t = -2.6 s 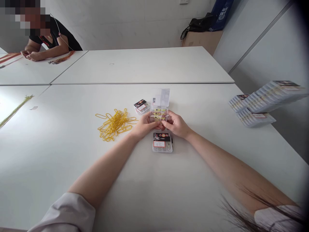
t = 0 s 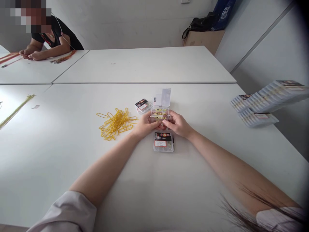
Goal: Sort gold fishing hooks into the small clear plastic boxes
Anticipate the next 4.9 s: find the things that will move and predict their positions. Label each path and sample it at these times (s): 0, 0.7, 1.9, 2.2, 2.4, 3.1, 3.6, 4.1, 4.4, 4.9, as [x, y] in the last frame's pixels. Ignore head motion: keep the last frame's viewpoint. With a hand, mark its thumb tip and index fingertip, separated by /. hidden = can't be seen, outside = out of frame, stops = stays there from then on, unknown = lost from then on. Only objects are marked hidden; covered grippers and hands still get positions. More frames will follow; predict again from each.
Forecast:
right hand: [162, 122]/[159, 115] [161, 122]/[160, 117] [161, 120]/[158, 116] [161, 120]/[159, 119] [161, 120]/[158, 119] [160, 120]/[158, 116] [161, 119]/[158, 116] [160, 120]/[161, 121] stops

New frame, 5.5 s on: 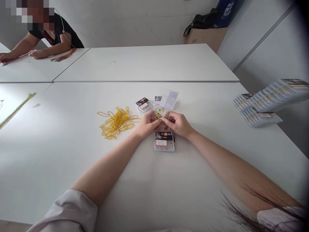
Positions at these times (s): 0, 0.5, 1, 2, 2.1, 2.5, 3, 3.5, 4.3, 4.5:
left hand: [166, 120]/[161, 117] [166, 120]/[160, 118] [166, 121]/[160, 118] [165, 122]/[161, 118] [165, 122]/[161, 118] [165, 122]/[163, 117] [165, 122]/[162, 117] [162, 116]/[161, 118] [155, 111]/[161, 120] [155, 112]/[161, 119]

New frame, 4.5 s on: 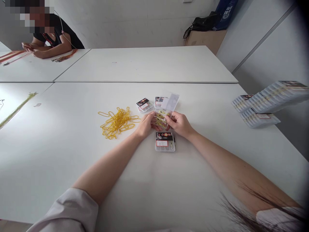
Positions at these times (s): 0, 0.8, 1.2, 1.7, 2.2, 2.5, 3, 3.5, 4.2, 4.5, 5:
small clear plastic box of gold hooks with labeled lid: [162, 118] [164, 119] [163, 119] [161, 116] [163, 107] [164, 106] [167, 110] [164, 111] stops
left hand: [156, 112]/[161, 119] [158, 113]/[163, 118] [158, 113]/[163, 118] [155, 111]/[161, 115] [156, 109]/[159, 113] [161, 112]/[162, 114] [152, 108]/[160, 110] [157, 109]/[161, 110] [162, 112]/[162, 111] stops
right hand: [163, 117]/[166, 121] [167, 114]/[167, 118] [166, 115]/[167, 118] [168, 113]/[165, 111] [166, 114]/[162, 111] [169, 111]/[167, 113] [173, 112]/[173, 113] [169, 112]/[170, 114] [167, 114]/[172, 114] [167, 115]/[170, 115] [165, 113]/[169, 115]

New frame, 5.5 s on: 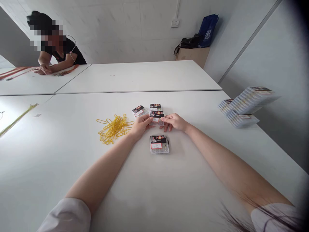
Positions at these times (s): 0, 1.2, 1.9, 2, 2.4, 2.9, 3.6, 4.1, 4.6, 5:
right hand: [158, 119]/[158, 124] [156, 124]/[158, 107] stops

